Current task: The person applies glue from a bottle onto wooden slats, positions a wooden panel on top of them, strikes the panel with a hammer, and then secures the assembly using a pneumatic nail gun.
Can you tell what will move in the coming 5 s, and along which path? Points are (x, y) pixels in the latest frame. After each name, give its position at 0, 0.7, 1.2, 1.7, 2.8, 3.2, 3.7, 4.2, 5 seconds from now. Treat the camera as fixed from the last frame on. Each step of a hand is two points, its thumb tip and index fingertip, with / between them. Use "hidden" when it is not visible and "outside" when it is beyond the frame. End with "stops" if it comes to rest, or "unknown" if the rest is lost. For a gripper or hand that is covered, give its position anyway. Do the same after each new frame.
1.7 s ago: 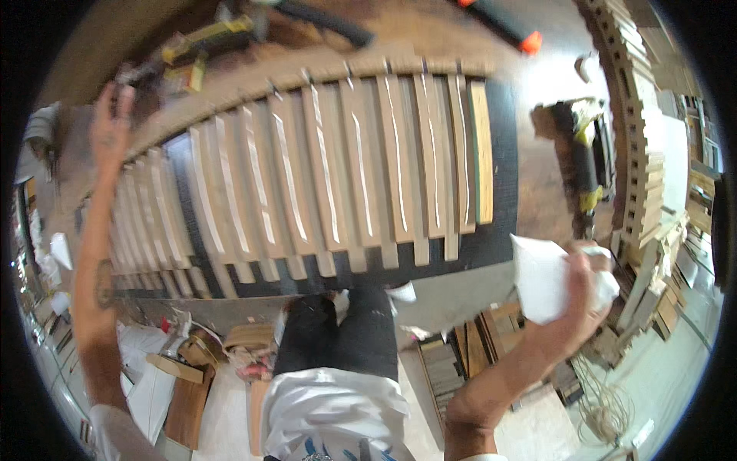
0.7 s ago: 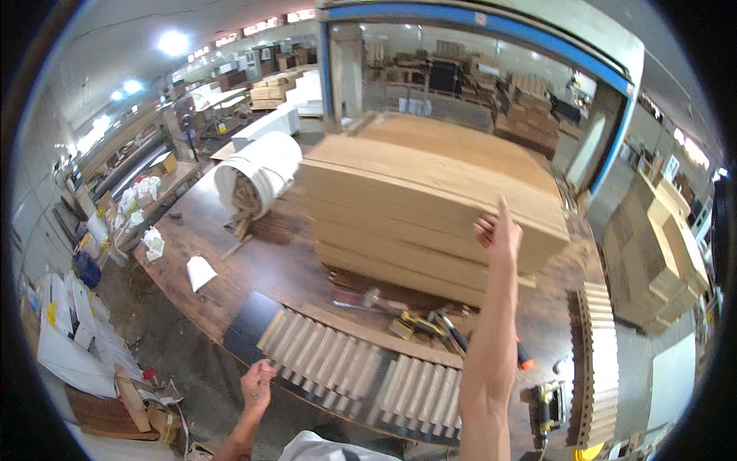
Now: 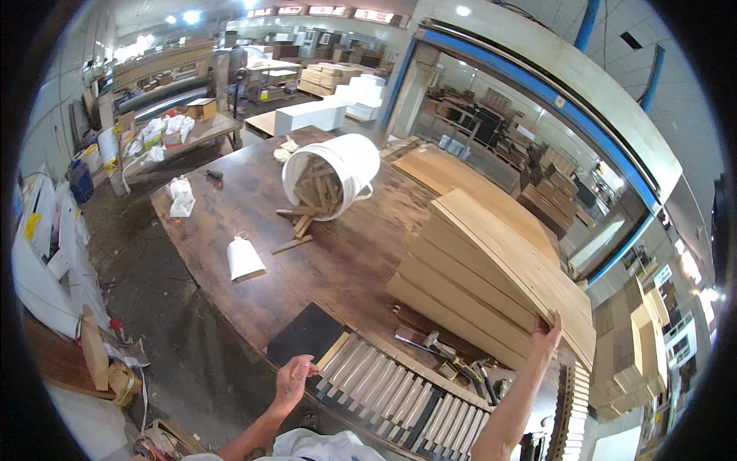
light wooden panel: (524, 263) (409, 415) (411, 415) (413, 407) (419, 409) (421, 410) (422, 408) (411, 408) (418, 406)
left hand: (305, 363)/(311, 360) (336, 400)/(347, 393) (348, 389)/(351, 385) (356, 380)/(355, 376) (339, 373)/(344, 371) (347, 373)/(348, 382) (338, 380)/(338, 392) (337, 362)/(329, 344) (375, 371)/(365, 347)
right hand: (557, 310)/(552, 309) outside outside outside/(502, 457) (496, 452)/(489, 448) (496, 448)/(480, 453) (493, 456)/outside (499, 433)/(505, 433) (498, 419)/(515, 414)

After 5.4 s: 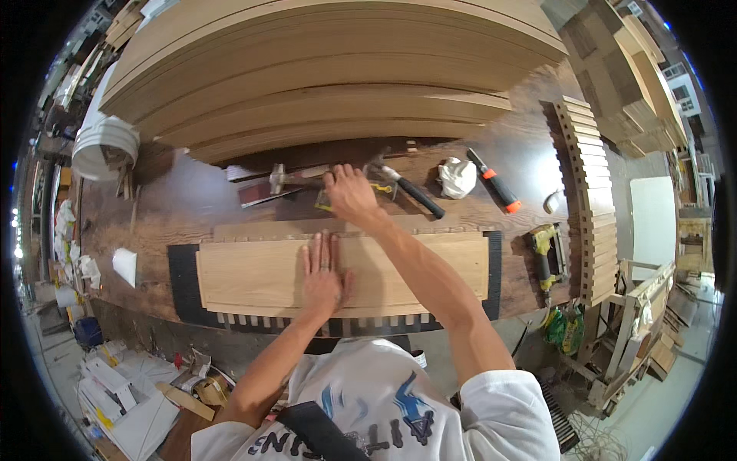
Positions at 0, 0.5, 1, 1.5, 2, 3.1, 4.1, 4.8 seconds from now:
light wooden panel: (343, 274) (357, 276) (336, 279) (297, 273) (283, 280) (349, 275) (323, 275) (294, 274)
sledge hammer with yellow-black handle: (317, 181) (591, 247) (537, 310) (359, 275) (222, 274) (415, 340) (466, 252) (223, 207)
left hand: (354, 270)/(333, 238) (350, 268)/(331, 238) (349, 266)/(332, 237) (238, 240)/(231, 223) (235, 241)/(231, 230) (344, 267)/(342, 237) (344, 267)/(343, 239) (307, 287)/(309, 279)
right hand: (338, 193)/(338, 179) (532, 220)/(524, 236) (501, 269)/(479, 282) (376, 245)/(358, 259) (226, 251)/(232, 270) (401, 308)/(395, 316) (449, 249)/(455, 249) (245, 209)/(255, 196)

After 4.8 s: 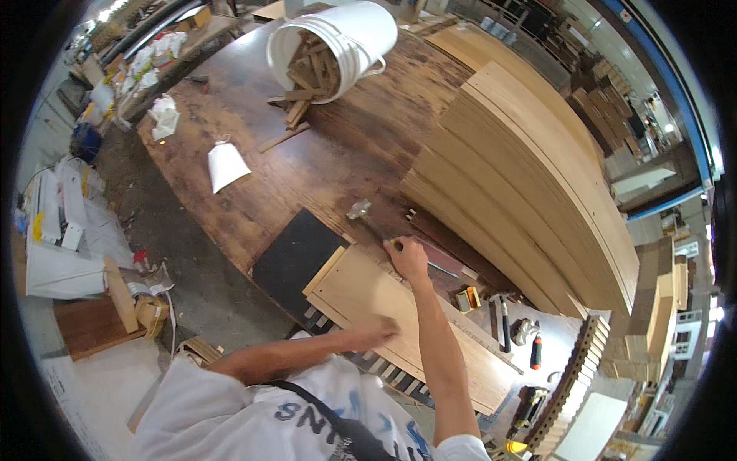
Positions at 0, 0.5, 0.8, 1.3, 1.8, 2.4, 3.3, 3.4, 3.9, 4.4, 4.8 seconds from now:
light wooden panel: (409, 332) (409, 332) (393, 319) (413, 332) stops
dark brown wooden strip: (461, 250) (454, 255) (456, 256) (379, 339) (365, 355) (358, 353) (369, 364) (386, 369) (410, 384) (421, 392) (410, 393)
left hand: (393, 339)/(395, 334) (293, 279)/(288, 289) (314, 287)/(313, 297) (294, 347)/(296, 316) (306, 320)/(315, 323) (300, 329)/(289, 301) (319, 340)/(310, 323) (331, 345)/(322, 329) (361, 364)/(352, 350) (377, 376)/(368, 362) (363, 366)/(346, 355)
right hand: (390, 248)/(401, 244) (445, 251)/(452, 235) (447, 255)/(452, 245) (383, 352)/(378, 332) (401, 385)/(422, 382) (405, 391)/(427, 389) (423, 402)/(440, 401) (432, 405)/(448, 404) (455, 416)/(473, 412) (463, 419)/(481, 415) (471, 413)/(487, 411)

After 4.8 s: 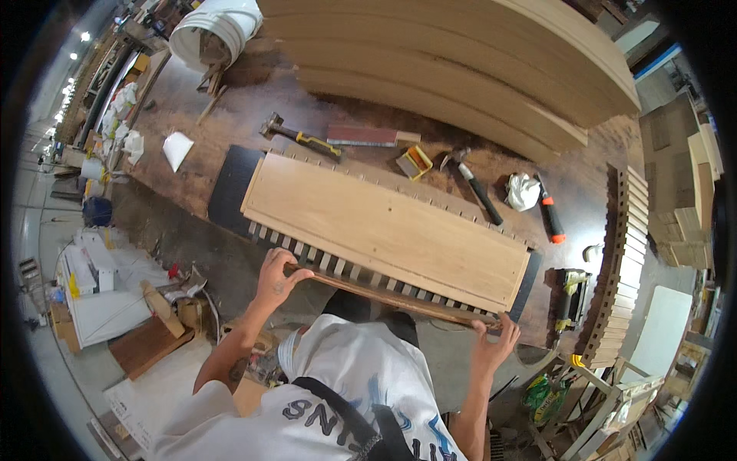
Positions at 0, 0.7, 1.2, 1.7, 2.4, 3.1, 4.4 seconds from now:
dark brown wooden strip: (391, 298) (422, 125) stops
yellow pneumatic nail gun: (570, 297) (570, 297) (571, 286) (614, 327) (615, 317) (586, 314) (548, 369)
left hand: (312, 268)/(293, 260) (341, 160)/(338, 153) (369, 162)/(351, 145) (580, 330)/(610, 295) (549, 351)/(584, 322) (588, 397)/(622, 373) (416, 169)/(406, 147)
right hand: (479, 316)/(500, 310) (547, 261)/(568, 253) (565, 300)/(588, 286) (620, 341)/(617, 319) (611, 325)/(613, 308) (561, 293)/(556, 307) (558, 378)/(573, 357)

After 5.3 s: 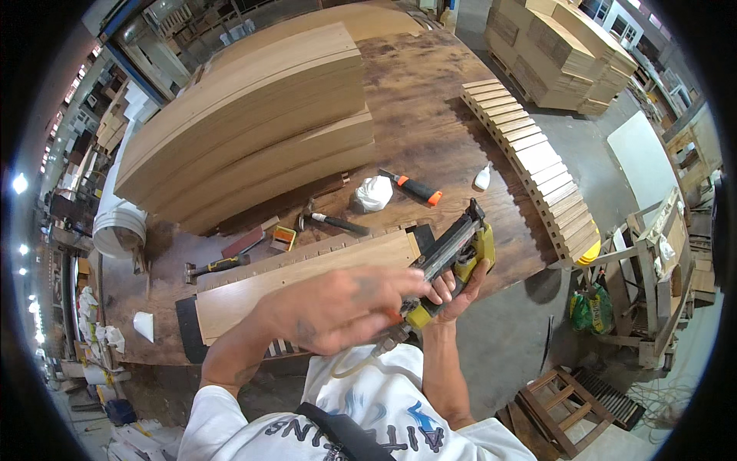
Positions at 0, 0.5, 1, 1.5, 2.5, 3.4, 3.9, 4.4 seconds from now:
yellow pneumatic nail gun: (453, 260) (472, 254) (471, 264) (468, 264) (465, 267) (467, 246) (455, 250) (440, 261)
orange strip of nails: (395, 316) (422, 291) (455, 259) (464, 268) (456, 255) hidden hidden hidden
left hand: (377, 314)/(401, 300) (336, 334)/(347, 321) (457, 251)/(440, 248) (467, 260)/(452, 251) (465, 244)/(441, 247) (458, 230)/(431, 240) (222, 207)/(297, 221) (295, 248)/(357, 230)
right hand: (489, 265)/(454, 243) (514, 255)/(476, 233) (519, 260)/(475, 237) (518, 262)/(470, 235) (518, 264)/(466, 237) (518, 247)/(462, 222) (515, 250)/(461, 229) (487, 288)/(435, 257)

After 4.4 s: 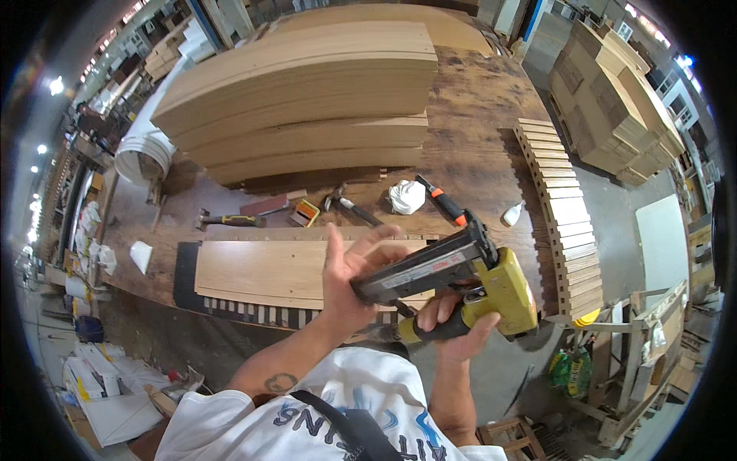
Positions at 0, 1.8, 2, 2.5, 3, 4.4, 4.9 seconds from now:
yellow pneumatic nail gun: (463, 284) (429, 256) (429, 255) (415, 257) (397, 256) (354, 259) (338, 258)
left hand: (325, 228)/(392, 230) (338, 268)/(341, 249) (329, 268)/(329, 248) (245, 257)/(237, 245) (245, 257)/(238, 244) (249, 260)/(240, 244) (250, 261)/(240, 245)
right hand: (498, 321)/(458, 278) (420, 260)/(434, 241) (419, 260)/(433, 242) (404, 261)/(423, 244) (384, 262)/(405, 248) (337, 268)/(361, 255) (322, 269)/(345, 252)

